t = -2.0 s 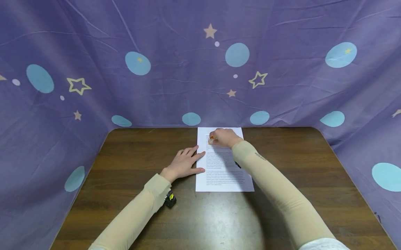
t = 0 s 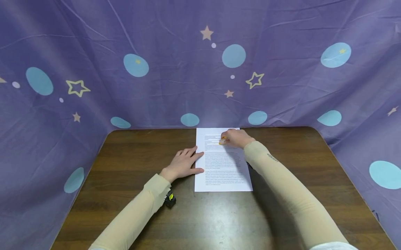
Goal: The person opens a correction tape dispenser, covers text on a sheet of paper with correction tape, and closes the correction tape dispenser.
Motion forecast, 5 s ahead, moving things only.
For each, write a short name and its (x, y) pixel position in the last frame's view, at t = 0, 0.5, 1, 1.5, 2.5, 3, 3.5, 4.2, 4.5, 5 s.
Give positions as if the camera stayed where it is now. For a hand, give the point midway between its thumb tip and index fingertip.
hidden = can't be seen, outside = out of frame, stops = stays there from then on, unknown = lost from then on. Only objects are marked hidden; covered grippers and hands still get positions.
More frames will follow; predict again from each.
orange and clear correction tape dispenser: (222, 141) (227, 141) (232, 140) (238, 141) (239, 140) (230, 139) (221, 140) (214, 140) (219, 139) (225, 139)
right hand: (218, 144) (222, 143) (227, 143) (233, 143) (236, 140) (225, 138) (216, 140) (209, 141) (213, 141) (221, 141)

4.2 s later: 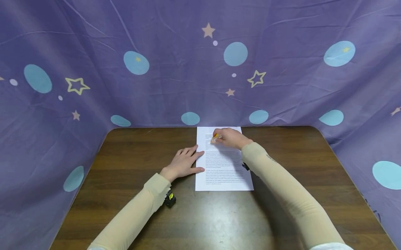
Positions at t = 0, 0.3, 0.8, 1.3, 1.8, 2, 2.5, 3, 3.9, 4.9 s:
orange and clear correction tape dispenser: (215, 139) (219, 138) (225, 138) (231, 141) (230, 141) (230, 140) (234, 140) (240, 141) (238, 139) (215, 141)
right hand: (210, 140) (214, 140) (221, 140) (226, 142) (226, 142) (227, 142) (230, 142) (237, 142) (233, 140) (210, 143)

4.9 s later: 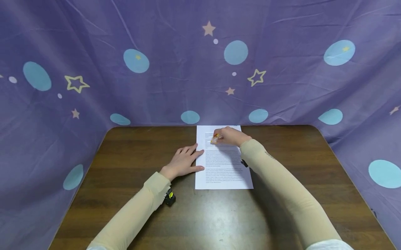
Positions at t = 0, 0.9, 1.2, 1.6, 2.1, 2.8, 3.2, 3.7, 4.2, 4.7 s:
orange and clear correction tape dispenser: (215, 140) (208, 141) (210, 141) (212, 141) (217, 141) (224, 141) (229, 141) (233, 141) (239, 141) (242, 141)
right hand: (210, 142) (204, 142) (206, 143) (209, 143) (213, 143) (220, 143) (225, 142) (230, 142) (235, 143) (237, 142)

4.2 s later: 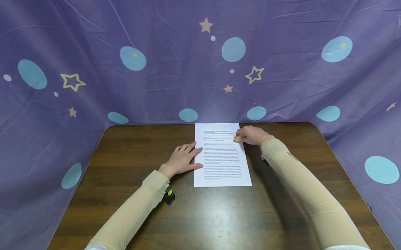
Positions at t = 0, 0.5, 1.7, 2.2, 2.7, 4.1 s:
orange and clear correction tape dispenser: (237, 138) (240, 138) (237, 139) (226, 139) (216, 140) (215, 140)
right hand: (233, 140) (236, 140) (232, 141) (221, 141) (211, 142) (211, 143)

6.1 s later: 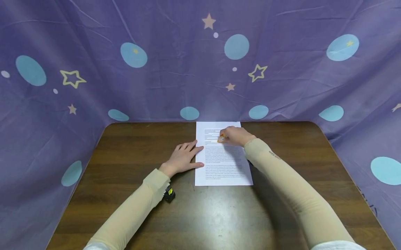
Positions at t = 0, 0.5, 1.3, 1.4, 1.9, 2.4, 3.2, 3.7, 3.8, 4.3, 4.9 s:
orange and clear correction tape dispenser: (221, 139) (227, 138) (233, 138) (235, 139) (240, 138) (242, 138) (239, 138) (225, 139) (223, 139) stops
right hand: (217, 142) (224, 140) (230, 141) (231, 141) (237, 140) (239, 140) (235, 141) (221, 141) (220, 141) stops

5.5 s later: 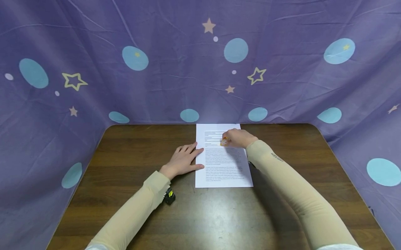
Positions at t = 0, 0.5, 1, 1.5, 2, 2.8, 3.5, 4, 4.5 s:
orange and clear correction tape dispenser: (224, 142) (227, 142) (232, 142) (237, 142) (242, 142) (244, 143) (233, 143) (227, 146) (226, 146)
right hand: (222, 144) (225, 145) (230, 144) (235, 144) (239, 144) (239, 144) (229, 145) (223, 148) (224, 148)

